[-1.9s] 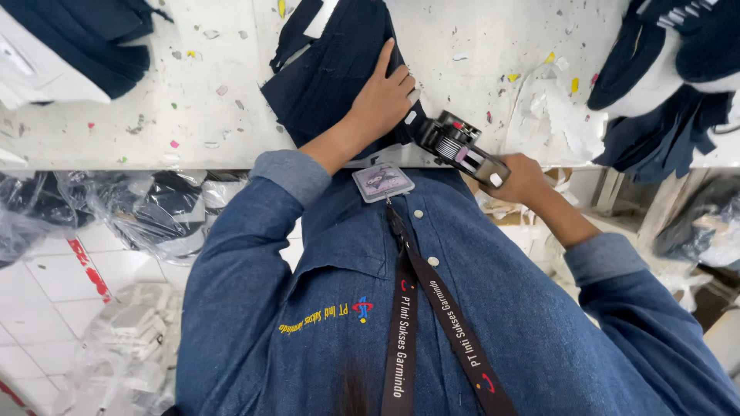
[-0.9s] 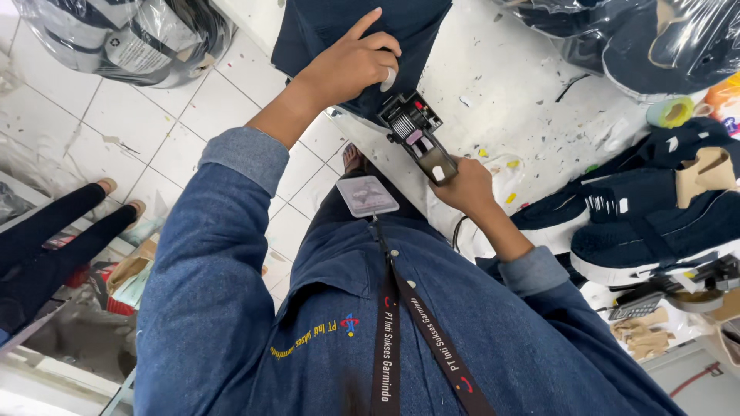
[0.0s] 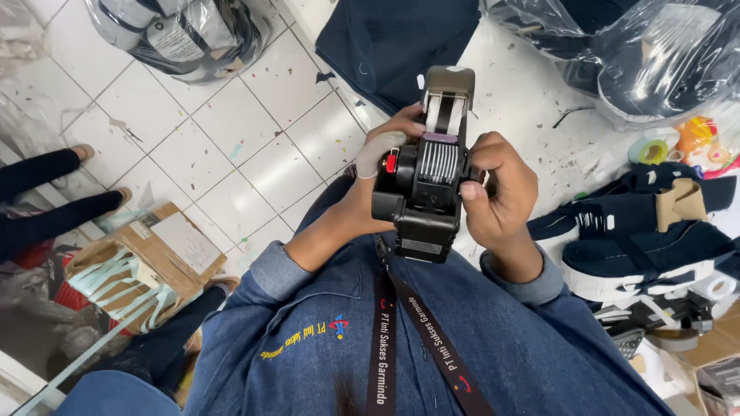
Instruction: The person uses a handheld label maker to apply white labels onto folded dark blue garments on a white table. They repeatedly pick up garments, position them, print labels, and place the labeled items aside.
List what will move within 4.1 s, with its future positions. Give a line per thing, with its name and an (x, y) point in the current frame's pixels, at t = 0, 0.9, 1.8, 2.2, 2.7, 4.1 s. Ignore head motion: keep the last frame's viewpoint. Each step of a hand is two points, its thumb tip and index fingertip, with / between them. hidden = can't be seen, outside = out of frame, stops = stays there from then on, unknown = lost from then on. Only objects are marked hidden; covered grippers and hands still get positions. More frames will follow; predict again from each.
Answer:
black handheld label gun: (430, 173) (368, 187) (371, 165) (383, 157) (416, 142) (525, 174)
left hand: (438, 190)/(431, 128) (323, 238)/(312, 183) (336, 200)/(313, 151) (356, 189)/(331, 138) (398, 171)/(385, 110) (414, 63)/outside
right hand: (471, 183)/(464, 176) (395, 177)/(406, 230) (395, 159)/(390, 193) (403, 158)/(401, 178) (450, 144)/(444, 165) (508, 191)/(538, 214)

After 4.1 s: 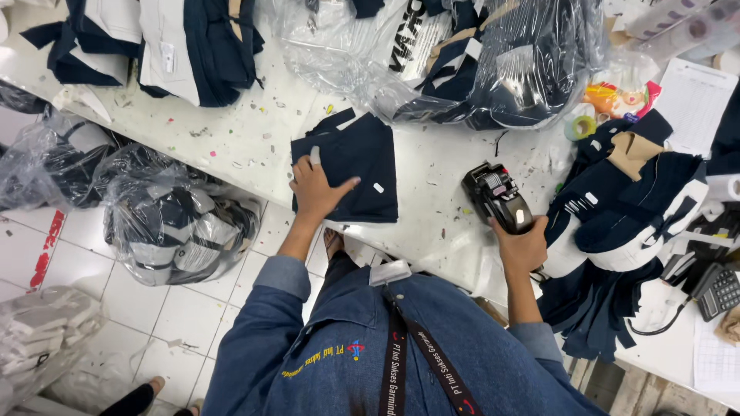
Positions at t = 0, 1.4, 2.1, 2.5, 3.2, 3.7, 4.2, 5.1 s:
black handheld label gun: (497, 196) (495, 177) stops
stack of wide navy fabric panels: (350, 171) (331, 149) (331, 149) (334, 151) (329, 135) (329, 134) (341, 140) (322, 164)
navy fabric tie strip: (332, 121) (268, 132) (318, 150) (328, 147) (298, 135) (293, 140) (319, 149) (305, 162)
left hand: (360, 180)/(314, 151) (282, 160)/(282, 133) (228, 130)/(221, 142) (328, 140)/(323, 143) (315, 151)/(285, 116) (291, 152)/(297, 150) (299, 107)/(293, 116) (293, 151)/(299, 167)
right hand: (491, 219)/(526, 223) (366, 209)/(374, 191) (421, 168)/(428, 182) (326, 153)/(326, 151) (303, 108)/(301, 133) (304, 119)/(306, 139) (341, 187)/(337, 183) (297, 139)/(299, 175)

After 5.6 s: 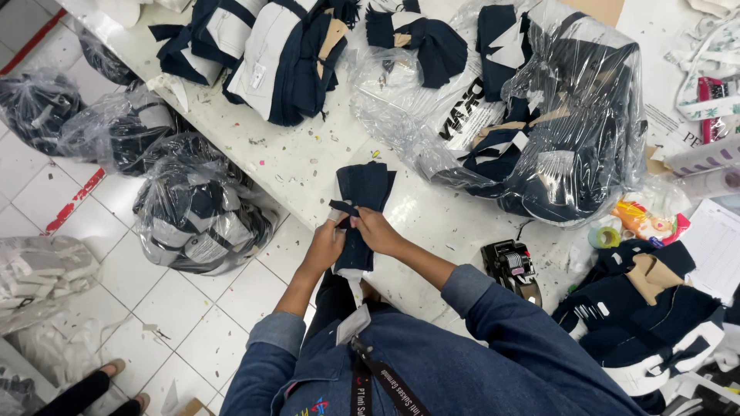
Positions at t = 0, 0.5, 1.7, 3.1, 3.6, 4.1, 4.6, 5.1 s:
black handheld label gun: (511, 269) (511, 269) (511, 269) (511, 269) (511, 286) (518, 285) (520, 284) (490, 264)
stack of wide navy fabric panels: (361, 215) (363, 227) outside hidden hidden hidden hidden hidden
navy fabric tie strip: (348, 211) (355, 228) hidden hidden hidden hidden hidden hidden
small bundle of navy, tan and white fabric strips: (416, 42) (416, 42) (416, 42) (431, 184) (393, 246) (382, 239) (380, 244) (377, 243)
left hand: (343, 225)/(349, 210) (347, 232)/(354, 218) outside (373, 188)/(380, 174) (401, 254)/(383, 226) (367, 267)/(375, 254) (374, 256)/(375, 250) (370, 256)/(368, 256)
right hand: (354, 218)/(351, 216) (352, 239)/(349, 239) (384, 42)/(373, 16) (424, 204)/(420, 176) (483, 292)/(524, 284) (516, 301)/(557, 289) (497, 304)/(506, 319) (467, 296)/(468, 295)

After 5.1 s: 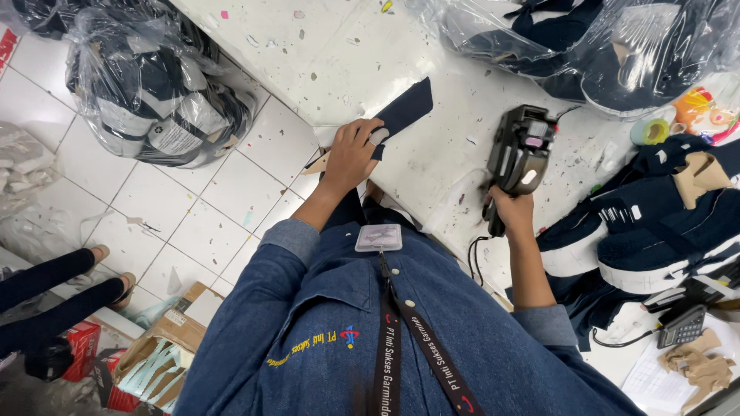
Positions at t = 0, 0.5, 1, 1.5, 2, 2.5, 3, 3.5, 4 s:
black handheld label gun: (520, 156) (457, 145) (485, 109) (483, 35) (501, 42) (527, 127) (553, 163) (559, 166) (559, 166)
small bundle of navy, tan and white fabric strips: (379, 129) (376, 120) outside stops
small folded bundle of navy, white and tan fabric pieces: outside outside outside outside outside outside outside (460, 37) (409, 132)
left hand: (375, 146)/(372, 146) (362, 146)/(357, 102) outside (491, 59)/outside outside (468, 101)/(559, 62) outside (444, 8)/(449, 5) (401, 145)/(412, 117)
right hand: (487, 193)/(487, 192) (461, 189)/(473, 187) (467, 139)/(503, 124) outside/(575, 15) (593, 11)/(553, 68) (521, 143)/(591, 128) (535, 168)/(553, 192) (573, 51)/(515, 38) (424, 146)/(458, 115)

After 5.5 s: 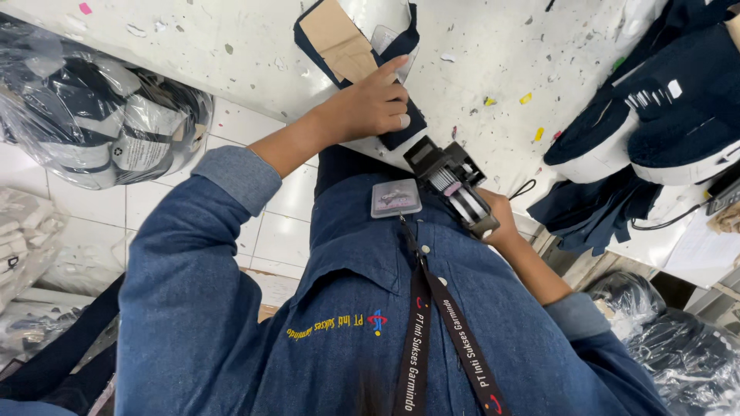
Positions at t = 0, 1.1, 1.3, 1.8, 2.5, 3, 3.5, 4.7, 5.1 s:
black handheld label gun: (451, 183) (436, 172) (444, 184) (441, 181) (444, 182) (444, 175) (433, 168) (440, 168) (452, 181)
small folded bundle of navy, white and tan fabric pieces: (361, 72) (350, 70) (352, 65) (344, 65) (350, 66) (350, 68) (349, 76) (351, 83) (353, 83)
left hand: (396, 95)/(388, 117) (390, 91)/(382, 112) (388, 91)/(381, 116) (400, 87)/(383, 114) (396, 102)/(383, 120) (391, 94)/(398, 108) (389, 92)/(387, 112) (380, 107)/(375, 127) unknown
right hand: (459, 212)/(473, 214) (446, 193)/(449, 195) (453, 200)/(462, 209) (454, 193)/(463, 206) (449, 217)/(458, 209) (458, 207)/(465, 206) (444, 202)/(446, 189) (451, 205)/(465, 201) (453, 220)/(463, 215)

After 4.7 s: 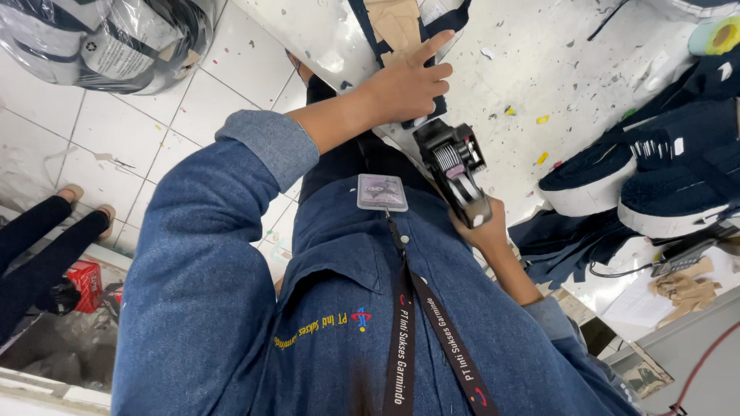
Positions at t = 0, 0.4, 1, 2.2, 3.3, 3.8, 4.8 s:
black handheld label gun: (452, 168) (462, 183) (463, 173) (449, 162) (553, 116) (568, 112) (568, 112)
small folded bundle of navy, white and tan fabric pieces: (405, 46) (407, 47) (411, 49) (398, 39) (397, 50) (407, 50) (392, 10)
right hand: (451, 207)/(466, 208) (451, 221)/(462, 219) (448, 205)/(457, 204) (443, 204)/(462, 208) (521, 160)/(535, 165) (419, 119)/(459, 86) (407, 73)/(449, 31)

